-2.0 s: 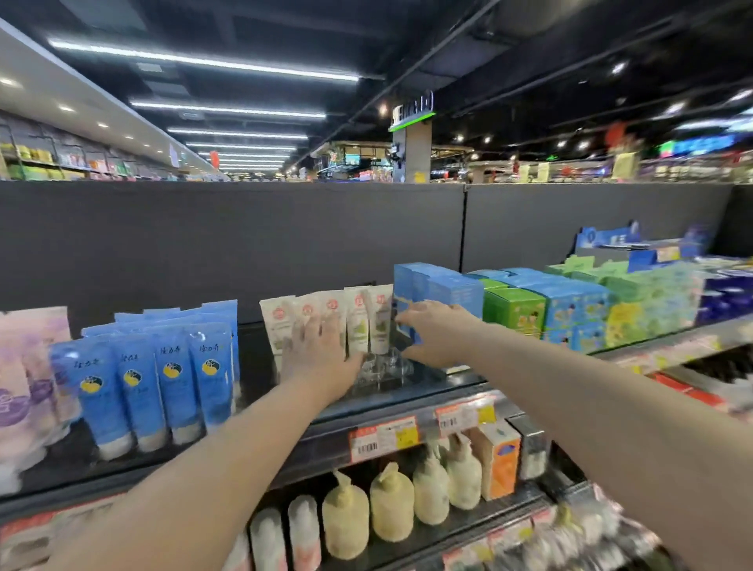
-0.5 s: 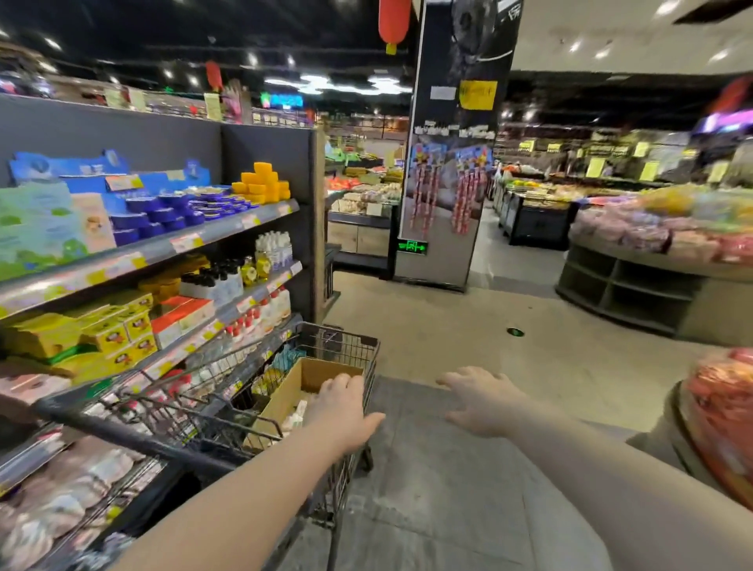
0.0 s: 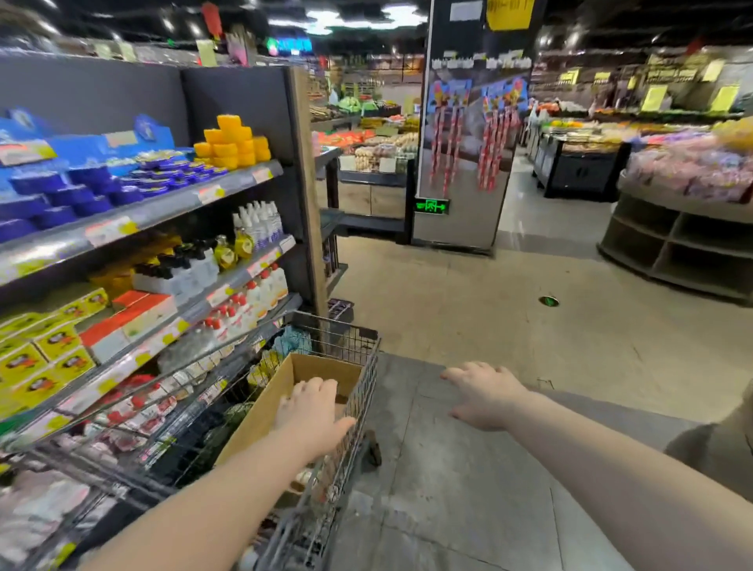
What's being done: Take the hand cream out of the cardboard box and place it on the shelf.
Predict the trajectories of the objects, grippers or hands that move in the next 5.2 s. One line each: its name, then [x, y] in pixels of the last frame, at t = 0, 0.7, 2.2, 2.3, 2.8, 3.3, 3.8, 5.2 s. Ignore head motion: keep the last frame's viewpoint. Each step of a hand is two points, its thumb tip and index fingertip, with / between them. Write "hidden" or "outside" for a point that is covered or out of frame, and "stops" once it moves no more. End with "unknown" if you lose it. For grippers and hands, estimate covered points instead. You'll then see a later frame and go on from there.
white hand cream tube with green leaf: hidden [298, 394] [270, 459] [271, 460] [269, 464] [243, 413] [200, 397] hidden
white hand cream tube with green leaf: hidden [324, 362] [298, 415] [299, 415] [302, 408] [268, 370] [208, 364] hidden
left hand: [356, 413]/[334, 378] [300, 393]/[270, 392] [278, 450]/[269, 469] [277, 448]/[268, 468] [279, 456]/[269, 468] [258, 400]/[247, 414] [212, 392]/[195, 402] unknown
right hand: [449, 403]/[439, 367] [361, 343]/[346, 335] [298, 420]/[307, 411] [298, 421]/[306, 410] [304, 413]/[303, 404] [272, 373]/[266, 367] [223, 361]/[209, 354] unknown

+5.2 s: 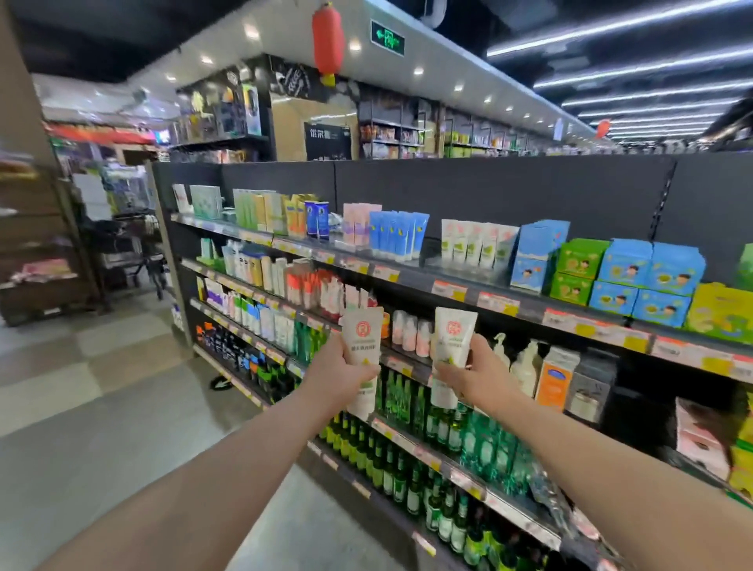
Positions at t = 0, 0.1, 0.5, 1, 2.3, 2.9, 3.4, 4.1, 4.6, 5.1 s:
white hand cream tube with green leaf: [362, 359] [363, 340] [404, 291] [424, 251] [458, 225] [455, 227] [464, 229] [472, 235] stops
white hand cream tube with green leaf: [451, 354] [446, 339] [464, 307] [475, 260] [491, 246] stops
left hand: [376, 364]/[367, 346] [376, 346]/[368, 332] [416, 301]/[411, 289] [436, 260]/[435, 248] [469, 235]/[471, 227] [466, 236]/[469, 227] [476, 239]/[479, 231] [473, 251]/[476, 248] [469, 266]/[473, 259] [467, 266]/[471, 262]
right hand: [431, 360]/[447, 333] [431, 340]/[444, 324] [453, 307]/[462, 290] [471, 254]/[477, 246] [493, 231]/[496, 231] [499, 241]/[498, 236] [484, 230]/[493, 221] [480, 228]/[482, 226] [480, 230]/[482, 228] [482, 235]/[485, 235]

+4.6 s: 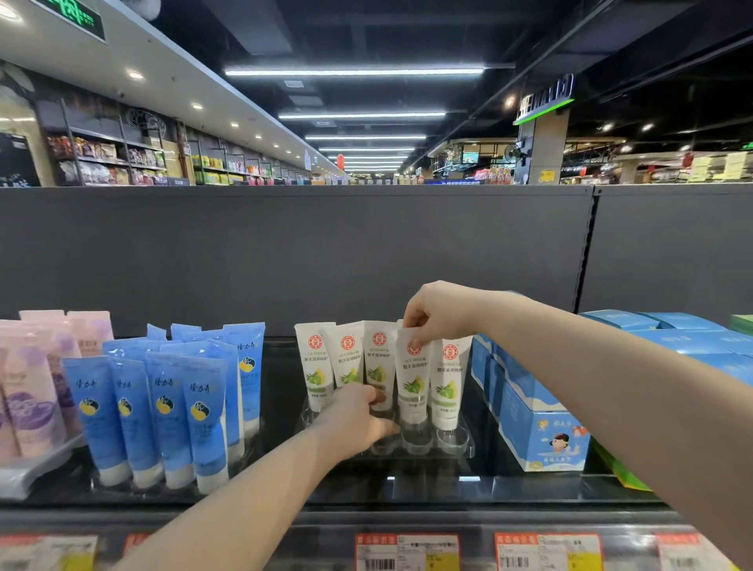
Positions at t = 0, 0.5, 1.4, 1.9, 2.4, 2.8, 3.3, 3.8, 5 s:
left hand: [396, 421]/[386, 393] [393, 424]/[386, 401] [394, 401]/[399, 354] outside/[566, 553] unknown
right hand: [406, 342]/[402, 335] [410, 351]/[416, 349] [478, 399]/[478, 339] outside unknown

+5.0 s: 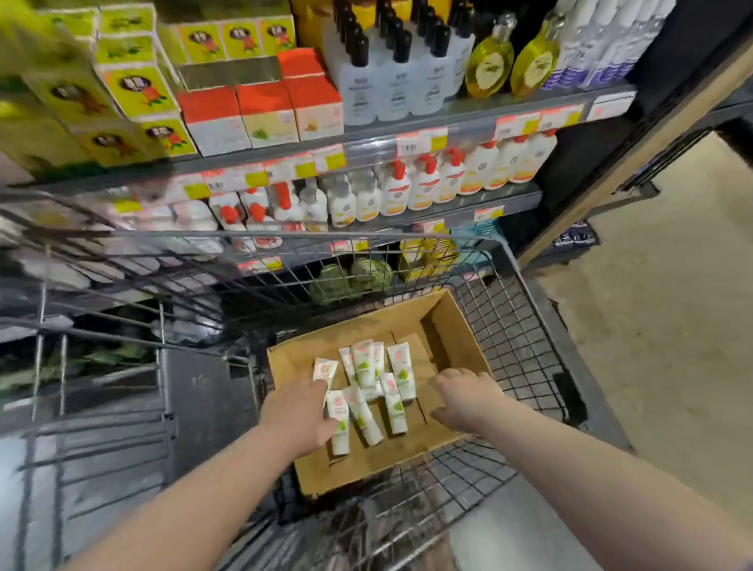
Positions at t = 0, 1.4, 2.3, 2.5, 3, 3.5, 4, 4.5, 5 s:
white hand cream tube with green leaf: [339, 421] [333, 423] [255, 384] [129, 445] hidden hidden hidden hidden hidden
white hand cream tube with green leaf: [402, 370] [402, 369] [329, 310] [246, 327] hidden hidden hidden hidden hidden
left hand: [341, 415]/[330, 385] [337, 421]/[327, 417] [265, 380]/[246, 380] [148, 444]/[116, 431] unknown
right hand: [431, 410]/[431, 381] [398, 375]/[402, 364] [323, 328]/[327, 301] [231, 363]/[236, 323] unknown

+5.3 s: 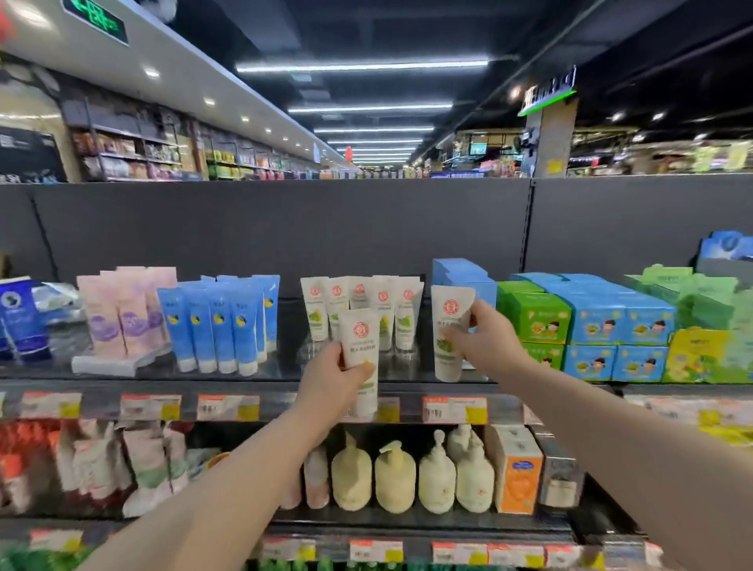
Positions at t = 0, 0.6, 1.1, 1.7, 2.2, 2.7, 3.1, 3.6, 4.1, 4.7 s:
white hand cream tube with green leaf: [361, 360] [357, 316] [360, 309] [375, 313] [380, 320] [381, 322] stops
white hand cream tube with green leaf: [449, 332] [405, 314] [405, 322] stops
left hand: [371, 361]/[367, 344] [366, 316]/[364, 303] [366, 310]/[366, 298] [378, 316]/[378, 300] [386, 324]/[382, 307] [387, 321]/[380, 307] [388, 322]/[383, 305] [388, 330]/[387, 310] [385, 329]/[386, 321] [385, 329]/[385, 319]
right hand: [444, 324]/[449, 315] [402, 310]/[409, 310] [403, 318]/[411, 313] [402, 321]/[409, 317] [400, 318]/[409, 315] [401, 320]/[410, 316] [401, 320]/[410, 315] [399, 318]/[410, 306] [382, 289]/[380, 286] [402, 299]/[405, 297]

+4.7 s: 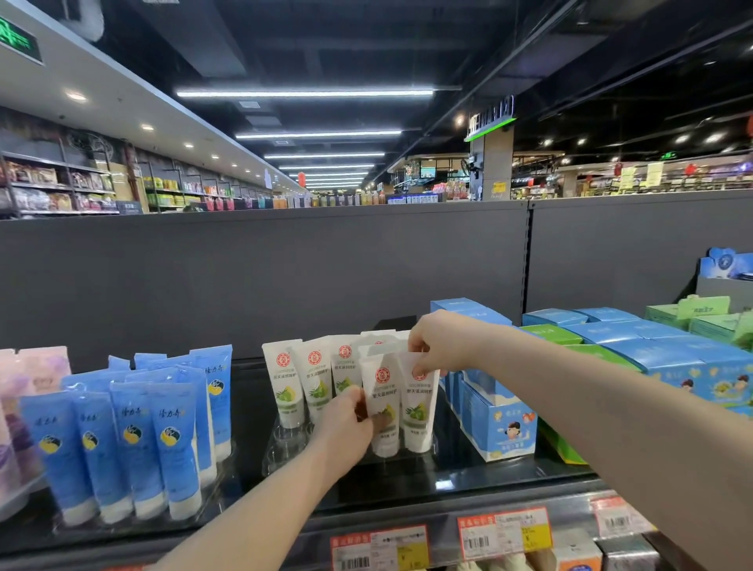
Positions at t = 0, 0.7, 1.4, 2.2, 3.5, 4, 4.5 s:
left hand: [388, 411]/[387, 396] [366, 407]/[376, 399] [364, 427]/[353, 362] unknown
right hand: [410, 367]/[413, 363] [410, 364]/[421, 365] [441, 426]/[449, 365] unknown

